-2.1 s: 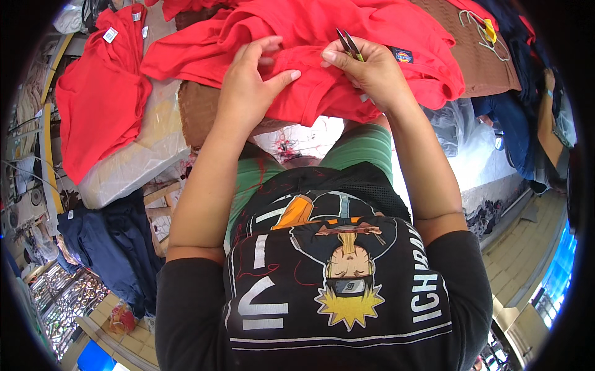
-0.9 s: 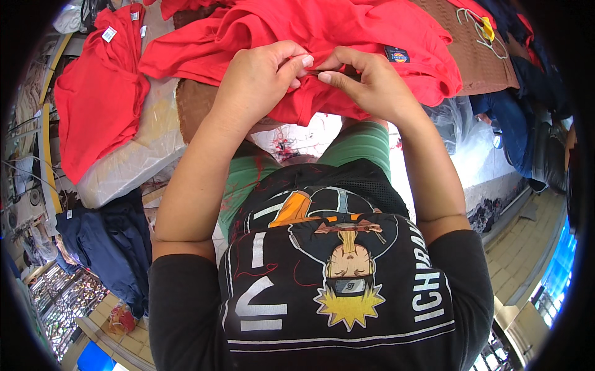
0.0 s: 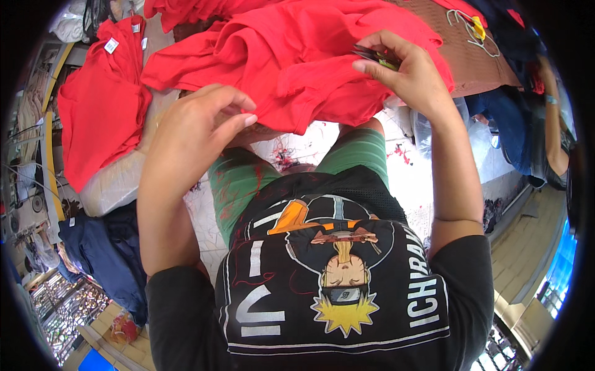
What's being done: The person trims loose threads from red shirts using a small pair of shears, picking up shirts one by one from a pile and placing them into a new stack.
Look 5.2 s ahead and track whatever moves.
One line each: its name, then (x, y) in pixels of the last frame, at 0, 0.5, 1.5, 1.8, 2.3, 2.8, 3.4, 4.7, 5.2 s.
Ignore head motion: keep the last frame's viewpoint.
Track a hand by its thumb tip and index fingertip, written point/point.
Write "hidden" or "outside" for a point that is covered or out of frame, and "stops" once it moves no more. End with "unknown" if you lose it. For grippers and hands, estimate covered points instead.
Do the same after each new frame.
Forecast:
small thread shears: (375, 56) (394, 68) (369, 46) (418, 8) (369, 67) (344, 85) (343, 98) (316, 87) (370, 61)
red shirt with dark logo patch: (302, 60) (302, 60) (302, 60) (302, 60) (312, 49) (314, 49) (309, 55) (304, 48) (312, 60)
left hand: (248, 120)/(244, 104) (271, 100)/(264, 88) (205, 178)/(205, 174) (272, 114)/(277, 99) (322, 86)/(315, 77) (304, 77)/(305, 74) (284, 179)/(276, 177) (294, 73)/(297, 70) outside
right hand: (359, 62)/(364, 47) (385, 73)/(384, 61) (354, 44)/(345, 24) (414, 17)/outside (352, 71)/(352, 56) (333, 93)/(332, 85) (330, 104)/(330, 85) (317, 94)/(320, 81) (362, 68)/(366, 55)

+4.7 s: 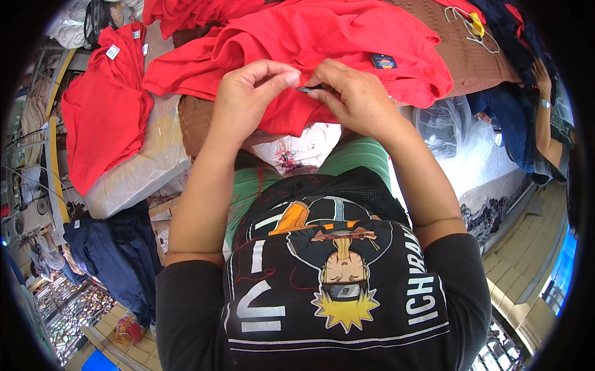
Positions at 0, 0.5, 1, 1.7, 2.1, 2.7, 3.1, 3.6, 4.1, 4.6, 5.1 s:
small thread shears: (314, 89) (367, 62) (381, 86) (352, 85) (380, 46) hidden hidden hidden (498, 96) (442, 93) (459, 40)
red shirt with dark logo patch: (302, 51) (310, 62) (310, 62) (312, 52) (308, 54) (308, 54) (315, 54) (324, 45) (327, 49) (328, 49) (335, 38)
left hand: (291, 76)/(295, 73) outside outside/(467, 368) (297, 96)/(297, 77) (298, 74)/(303, 72) (305, 78)/(302, 76) (307, 75)/(306, 72) (372, 88)/(371, 73) (369, 86)/(362, 83) (328, 83)/(316, 65) (371, 96)/(364, 51)
right hand: (315, 95)/(318, 83) (358, 69)/(362, 56) (380, 93)/(377, 81) (354, 87)/(341, 69) (365, 47)/(366, 38) (458, 330)/(439, 329) (458, 336)/(465, 370) (468, 300)/(451, 322) (492, 96)/(484, 70) (438, 95)/(427, 73) (449, 33)/(453, 17)

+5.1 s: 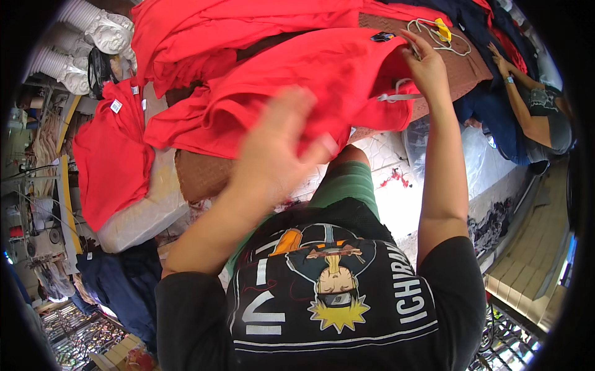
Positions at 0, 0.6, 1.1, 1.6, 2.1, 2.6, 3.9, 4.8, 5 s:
small thread shears: (414, 54) (418, 38) (425, 63) (369, 93) (310, 129) (317, 125) (322, 129) (309, 134) (304, 136)
red shirt with dark logo patch: (297, 83) (272, 105) (287, 92) (278, 105) (280, 101) stops
left hand: (321, 138)/(307, 99) (303, 184)/(306, 165) (289, 141)/(302, 127) (250, 131)/(249, 119) (281, 146)/(283, 124) (293, 136)/(294, 124) (295, 135)/(294, 131) (292, 126)/(292, 124) (292, 124)/(291, 123)
right hand: (403, 49)/(404, 32) (404, 45)/(389, 28) (427, 62)/(417, 43) (306, 14)/outside (313, 130)/(296, 118) (315, 131)/(306, 119) (310, 134)/(316, 125) (309, 141)/(313, 133) (304, 142)/(309, 133)

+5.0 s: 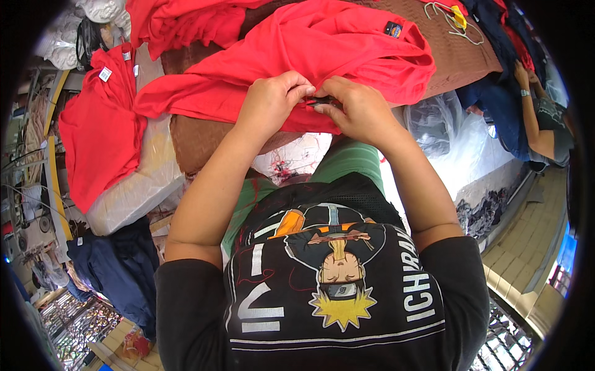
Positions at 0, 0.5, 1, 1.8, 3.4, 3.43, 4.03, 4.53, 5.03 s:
small thread shears: (321, 101) (340, 90) (322, 96) (315, 100) (292, 94) (292, 92) (352, 78) (363, 69) (421, 81)
red shirt with dark logo patch: (296, 58) (297, 64) (295, 65) (294, 65) (287, 63) (287, 63) (310, 55) (299, 64) (299, 64)
left hand: (307, 88)/(305, 87) (275, 126)/(277, 141) (295, 106)/(299, 94) (299, 100)/(299, 93) (273, 120)/(274, 114) (272, 117)/(273, 112) (299, 69)/(304, 69) (288, 142)/(286, 141) outside
right hand: (320, 107)/(325, 98) (337, 100)/(339, 88) (326, 102)/(328, 92) (320, 105)/(322, 95) (295, 102)/(293, 90) (296, 102)/(294, 90) (336, 84)/(343, 66) (350, 77)/(355, 62) (467, 332)/(446, 348)

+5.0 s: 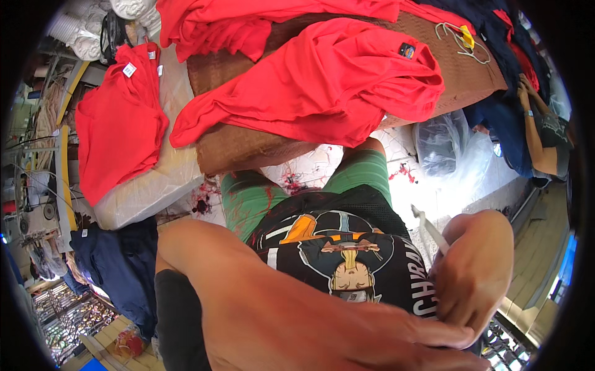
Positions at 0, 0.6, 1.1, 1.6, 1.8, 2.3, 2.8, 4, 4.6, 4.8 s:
small thread shears: (426, 97) (502, 127) (440, 75) (386, 62) (441, 36) (380, 63) (444, 60) (428, 77) (296, 103) (306, 103)
red shirt with dark logo patch: (316, 83) (316, 83) (302, 81) (303, 82) (318, 77) (318, 84) (313, 82) (296, 87) (289, 75) (290, 75)
left hand: outside (327, 132)/(339, 105) (193, 50)/(187, 37) (238, 59)/(236, 39) (263, 81)/(273, 57) (286, 81)/(287, 56) (191, 64)/(181, 57) (237, 100)/(231, 82) (259, 97)/(258, 99) (263, 99)/(264, 101)
right hand: (475, 322)/(456, 339) (485, 165)/(474, 145) (435, 80)/(427, 73) (374, 60)/(378, 50) (414, 30)/(415, 21) (373, 58)/(367, 43) (428, 50)/(429, 41) (401, 70)/(401, 67) (281, 111)/(282, 100) (290, 113)/(291, 105)

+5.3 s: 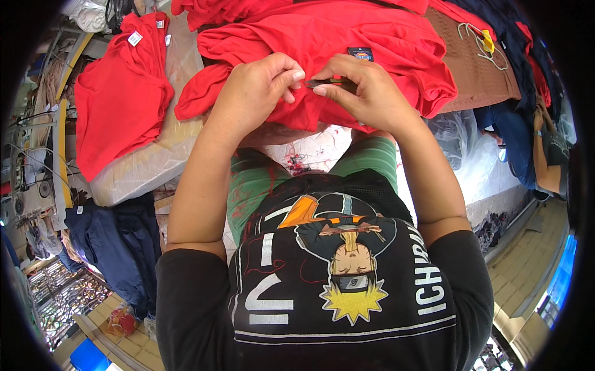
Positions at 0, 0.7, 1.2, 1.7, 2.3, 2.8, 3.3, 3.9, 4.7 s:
small thread shears: (330, 83) (378, 51) (332, 80) (362, 65) (351, 74) (356, 71) (357, 72) (419, 38) (442, 98)
red shirt with dark logo patch: (321, 51) (323, 65) (329, 43) (325, 45) (327, 49) (328, 50) (330, 50) (329, 57) (352, 50)
left hand: (297, 74)/(296, 76) (271, 127)/(249, 114) (291, 82)/(291, 60) (305, 76)/(307, 65) (307, 77)/(310, 67) (311, 81)/(312, 69) (318, 89)/(318, 73) (159, 29)/(154, 7) (238, 55)/(233, 45)
right hand: (319, 92)/(323, 80) (358, 59)/(359, 45) (319, 81)/(309, 64) (330, 63)/(332, 60) (351, 84)/(353, 64) (357, 79)/(359, 66) (359, 78)/(362, 69) (418, 51)/(424, 37) (427, 92)/(431, 101)

